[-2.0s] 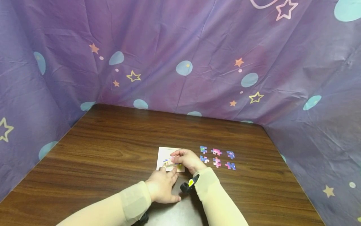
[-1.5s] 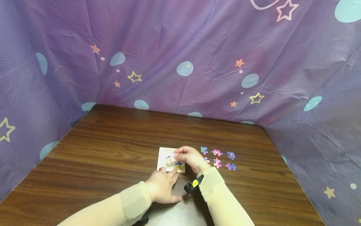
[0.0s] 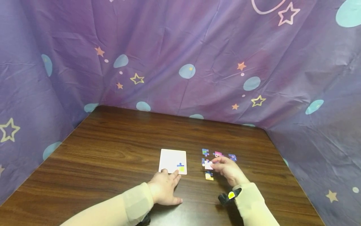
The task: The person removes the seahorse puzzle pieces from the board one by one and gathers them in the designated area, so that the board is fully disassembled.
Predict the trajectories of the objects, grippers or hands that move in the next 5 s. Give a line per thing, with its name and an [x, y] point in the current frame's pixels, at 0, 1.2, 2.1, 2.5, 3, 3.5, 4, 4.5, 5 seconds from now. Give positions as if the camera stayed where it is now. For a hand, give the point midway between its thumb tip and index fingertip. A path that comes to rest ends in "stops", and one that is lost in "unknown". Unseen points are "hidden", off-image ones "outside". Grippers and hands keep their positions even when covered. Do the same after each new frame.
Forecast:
pink and cream puzzle piece: [208, 164] [222, 177] stops
right hand: [216, 163] [230, 174] [230, 175] [216, 166] [190, 160] [185, 165] stops

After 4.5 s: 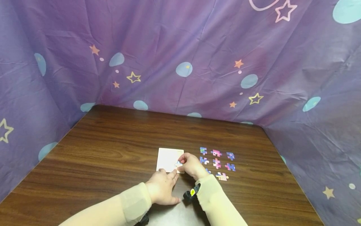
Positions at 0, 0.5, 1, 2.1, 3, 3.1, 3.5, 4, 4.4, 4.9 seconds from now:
blue and yellow puzzle piece: [179, 165] [179, 165] [178, 165] [178, 165] [181, 159] [183, 159] [204, 162] [225, 168] [232, 172] [237, 176]
right hand: [184, 164] [183, 164] [183, 164] [183, 163] [186, 156] [189, 156] [209, 159] [229, 165] [237, 169] [241, 173]

